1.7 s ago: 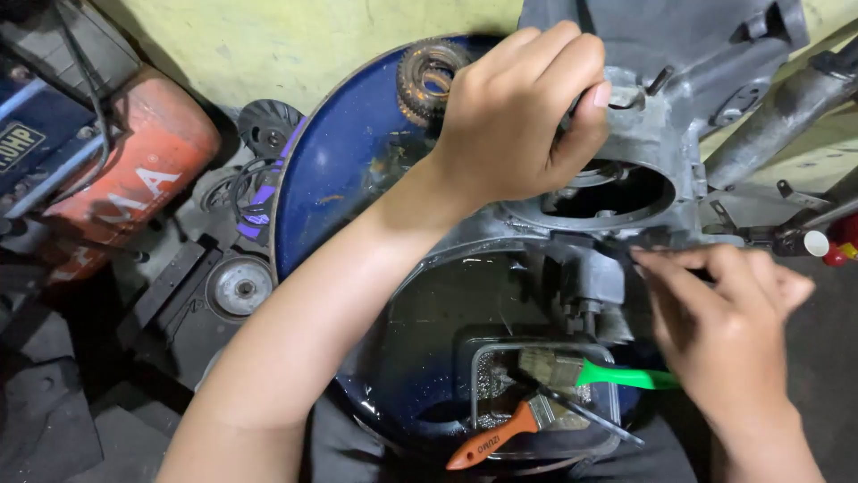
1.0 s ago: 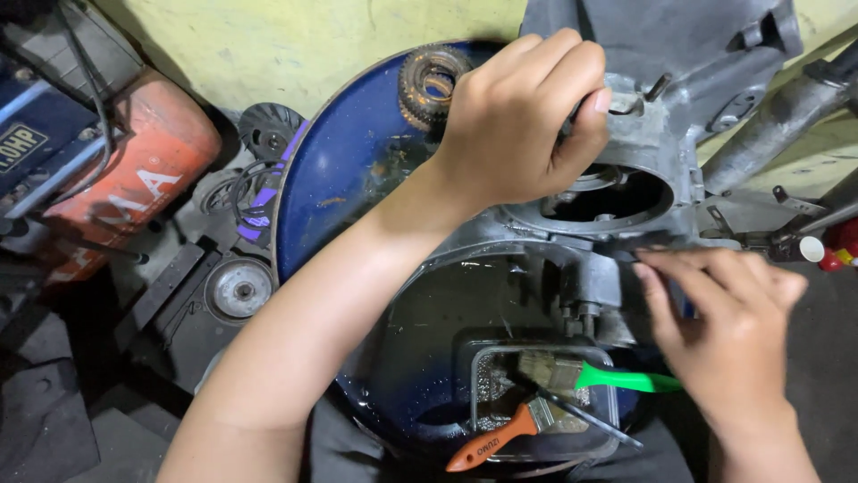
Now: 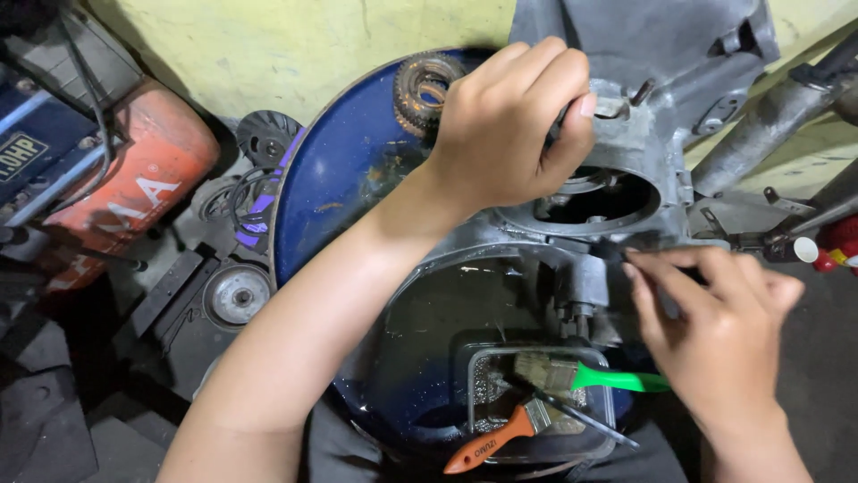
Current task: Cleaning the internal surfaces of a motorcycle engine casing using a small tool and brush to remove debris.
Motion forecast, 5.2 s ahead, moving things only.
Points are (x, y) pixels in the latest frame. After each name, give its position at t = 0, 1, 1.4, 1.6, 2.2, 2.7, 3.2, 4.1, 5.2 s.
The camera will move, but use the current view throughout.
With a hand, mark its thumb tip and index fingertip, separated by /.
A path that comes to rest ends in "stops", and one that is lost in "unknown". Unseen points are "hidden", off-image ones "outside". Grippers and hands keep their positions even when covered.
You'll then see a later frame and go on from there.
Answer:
black-handled utility knife: (621, 255) (599, 251) (602, 252) (625, 254) (603, 251) (628, 256) (601, 254) stops
right hand: (631, 270)/(636, 253) (611, 258)/(609, 248) (618, 260)/(615, 247) (637, 268)/(640, 255) (612, 270)/(615, 248) (645, 268)/(643, 257) (612, 261)/(612, 252) (617, 267)/(624, 255) (616, 278)/(615, 260)

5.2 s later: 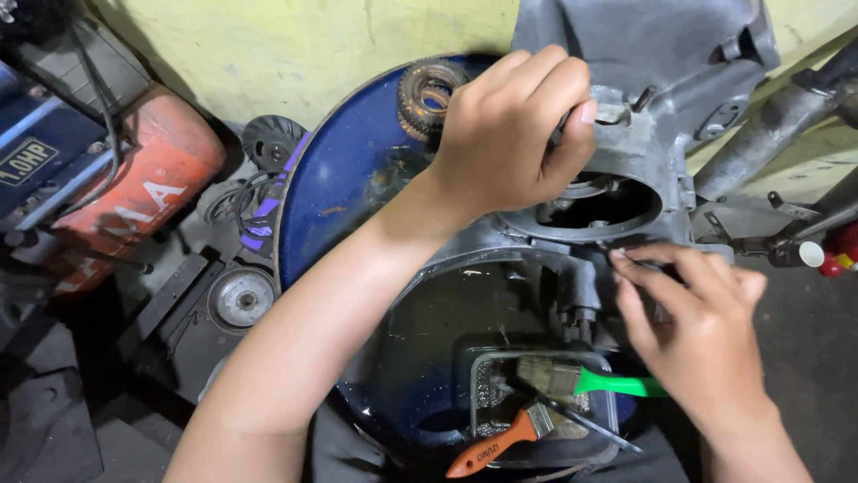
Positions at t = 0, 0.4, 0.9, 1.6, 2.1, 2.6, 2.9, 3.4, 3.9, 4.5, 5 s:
right hand: (617, 282)/(616, 265) (624, 289)/(619, 272) (645, 286)/(634, 267) (641, 291)/(632, 268) (618, 286)/(603, 257) (640, 287)/(621, 263) (620, 291)/(603, 263) (643, 291)/(632, 266) (603, 291)/(598, 259) (610, 306)/(612, 263) (597, 301)/(594, 260)

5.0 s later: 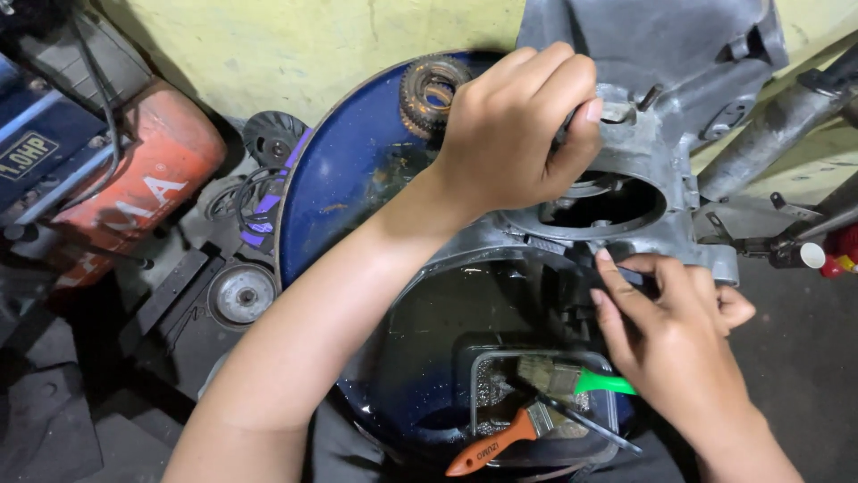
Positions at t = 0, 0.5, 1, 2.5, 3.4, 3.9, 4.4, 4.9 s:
black-handled utility knife: (599, 263) (622, 264) (600, 263) (616, 266) (608, 269) (632, 272) (608, 279) (627, 271)
right hand: (598, 300)/(596, 259) (637, 291)/(626, 259) (593, 309)/(602, 264) (631, 280)/(630, 272) (625, 290)/(623, 281) (646, 289)/(655, 274) (613, 301)/(616, 279) (635, 294)/(638, 270)

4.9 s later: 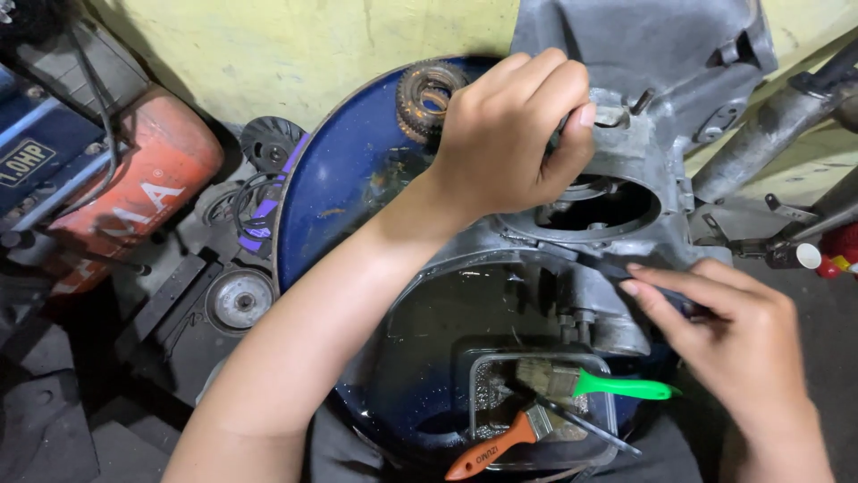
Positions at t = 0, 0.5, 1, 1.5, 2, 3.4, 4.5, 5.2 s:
right hand: (631, 295)/(634, 271) (639, 296)/(646, 278) (612, 294)/(616, 281) (639, 283)/(644, 257) (630, 274)/(641, 249) (637, 271)/(648, 248) (631, 266)/(637, 250) (625, 273)/(645, 270)

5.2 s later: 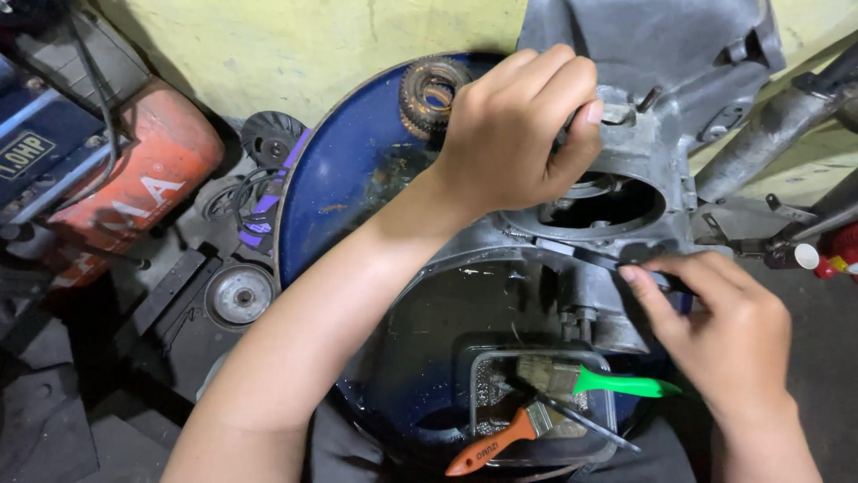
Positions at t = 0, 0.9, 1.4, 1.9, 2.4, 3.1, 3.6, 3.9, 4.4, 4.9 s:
black-handled utility knife: (623, 266) (641, 265) (621, 265) (634, 268) (624, 270) (642, 261) (630, 263) (644, 264) (623, 265) (644, 264)
right hand: (628, 273)/(647, 271) (652, 267)/(682, 274) (625, 272)/(648, 276) (642, 273)/(669, 279) (629, 277)/(653, 283) (650, 261)/(678, 262) (635, 273)/(635, 273) (652, 273)/(657, 270) (630, 273)/(634, 259) (657, 275)/(661, 261)

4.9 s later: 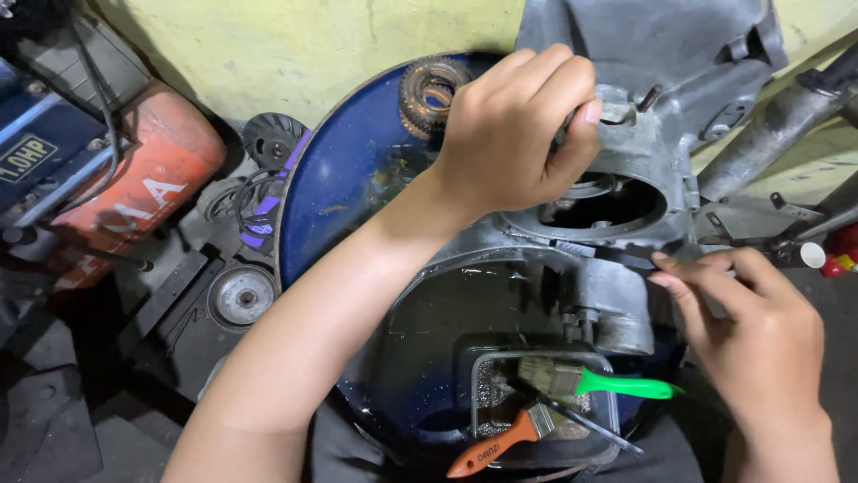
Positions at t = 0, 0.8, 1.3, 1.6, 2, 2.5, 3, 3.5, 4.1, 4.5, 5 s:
black-handled utility knife: (646, 264) (637, 263) (626, 263) (623, 263) (625, 264) (644, 267) (625, 264) (645, 265) (635, 265) (643, 265) (629, 266)
right hand: (659, 276)/(663, 261) (643, 273)/(651, 255) (631, 273)/(638, 259) (631, 271)/(641, 259) (631, 272)/(639, 259) (651, 276)/(665, 261) (633, 274)/(640, 259) (655, 269)/(666, 257) (640, 272)/(650, 258) (650, 273)/(662, 258) (633, 275)/(643, 259)

